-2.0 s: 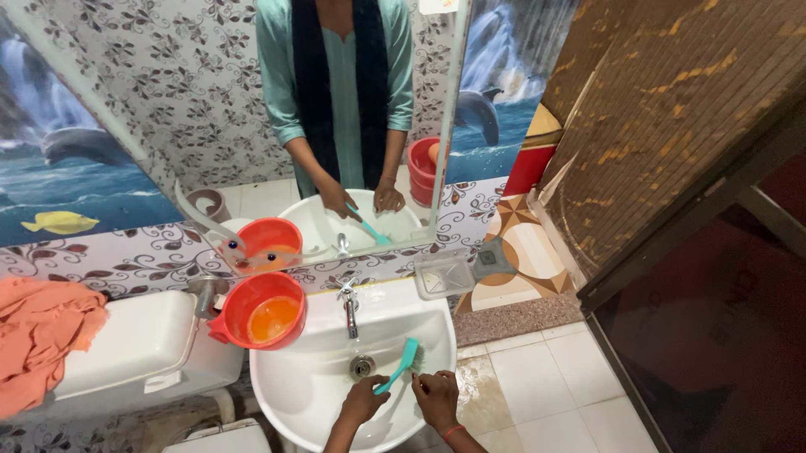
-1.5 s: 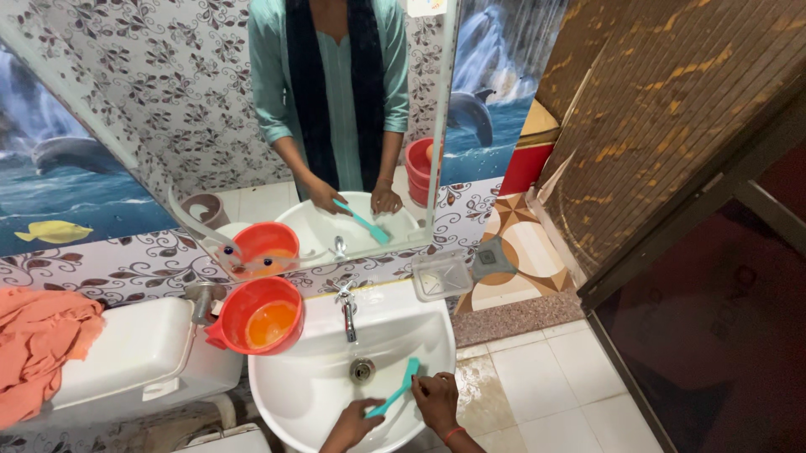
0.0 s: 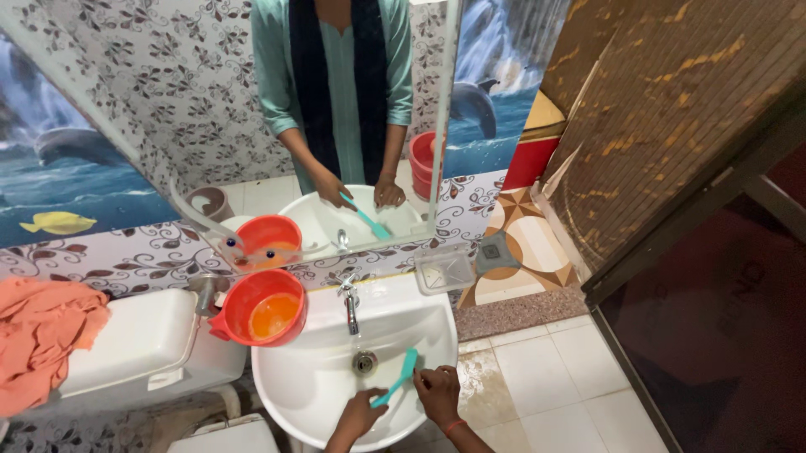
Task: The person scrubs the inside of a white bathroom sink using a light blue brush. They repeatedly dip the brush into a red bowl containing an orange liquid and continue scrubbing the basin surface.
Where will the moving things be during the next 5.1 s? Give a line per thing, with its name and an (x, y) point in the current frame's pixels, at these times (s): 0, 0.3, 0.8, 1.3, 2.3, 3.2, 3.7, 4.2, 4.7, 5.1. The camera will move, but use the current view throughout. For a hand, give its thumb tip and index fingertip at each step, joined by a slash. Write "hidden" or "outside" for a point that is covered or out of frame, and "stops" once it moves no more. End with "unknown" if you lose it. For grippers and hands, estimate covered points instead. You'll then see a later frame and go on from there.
light blue scrub brush: (398, 383) (395, 383) (385, 370) (372, 394) (401, 367) (390, 392) (399, 361) (378, 376) (376, 393) (397, 359)
left hand: (389, 406)/(386, 389) (386, 407)/(383, 389) (379, 396)/(374, 380) (363, 419)/(360, 401) (393, 395)/(389, 378) (380, 417)/(379, 400) (393, 384)/(388, 370) (372, 399)/(366, 385) (372, 413)/(367, 395) (392, 382)/(387, 367)

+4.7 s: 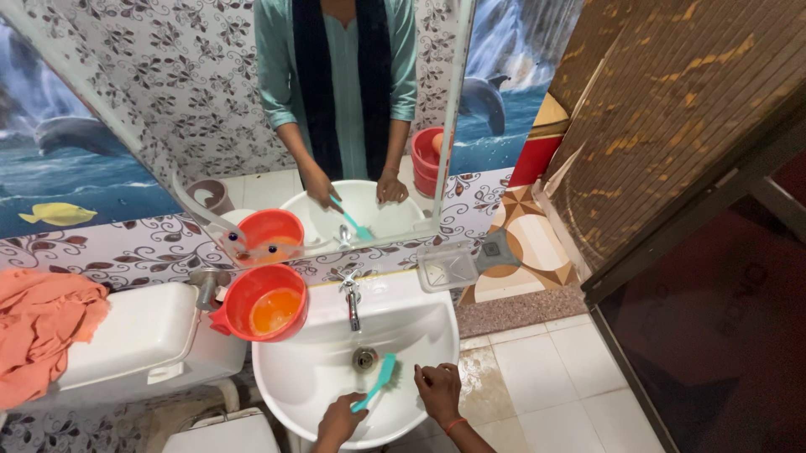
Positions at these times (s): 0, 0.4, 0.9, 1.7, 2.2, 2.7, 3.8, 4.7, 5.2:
light blue scrub brush: (374, 389) (395, 355) (377, 377) (387, 361) (380, 380) (392, 381) (403, 350) (399, 377) (413, 344)
left hand: (369, 409)/(365, 392) (390, 379)/(385, 363) (371, 402)/(365, 385) (382, 384)/(376, 369) (373, 405)/(368, 388) (382, 409)/(379, 392) (398, 372)/(395, 355) (393, 399)/(390, 383) (405, 370)/(399, 360)

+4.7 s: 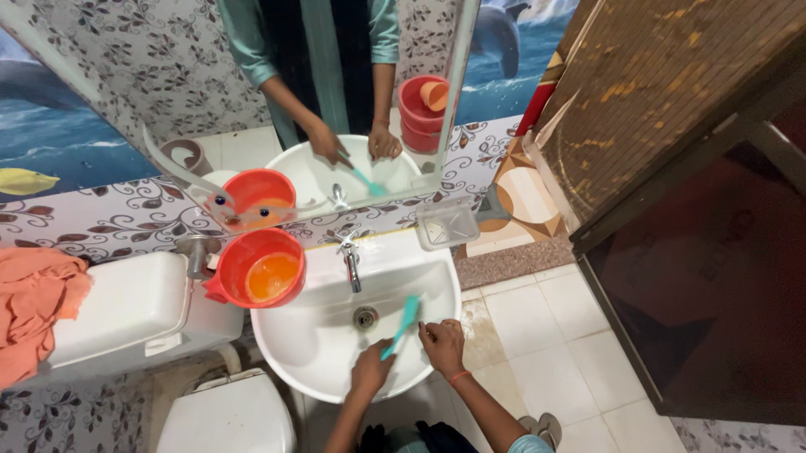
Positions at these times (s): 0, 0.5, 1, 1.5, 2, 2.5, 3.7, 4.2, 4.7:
light blue scrub brush: (399, 333) (412, 301) (367, 315) (372, 312) (413, 298) (358, 314) (401, 305) (409, 298) (418, 295)
left hand: (395, 355)/(390, 339) (405, 327)/(399, 317) (362, 341)/(359, 330) (364, 337)/(358, 327) (403, 329)/(393, 315) (349, 345)/(339, 331) (387, 327)/(384, 313) (396, 327)/(391, 308) (406, 324)/(400, 308)

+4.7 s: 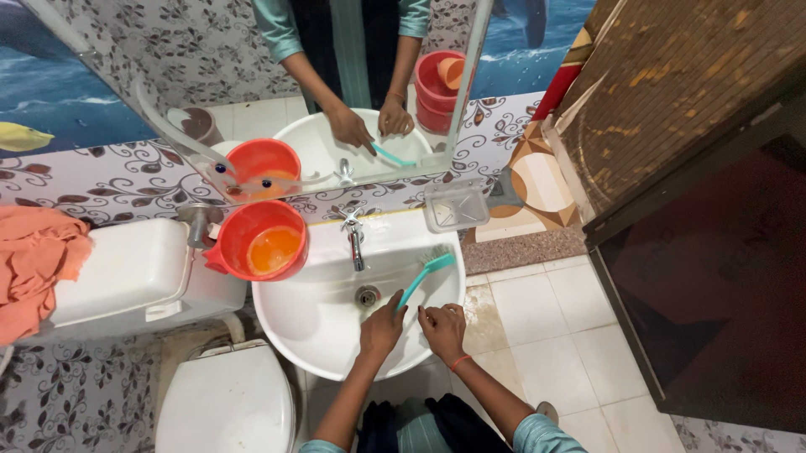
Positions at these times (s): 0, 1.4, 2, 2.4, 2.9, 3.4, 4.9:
light blue scrub brush: (418, 278) (423, 276) (410, 282) (379, 284) (417, 274) (395, 284) (392, 251)
left hand: (405, 307)/(400, 290) (411, 302)/(406, 290) (397, 310)/(390, 294) (364, 314)/(357, 301) (401, 300)/(394, 286) (390, 316)/(380, 306) (396, 280)/(386, 262)

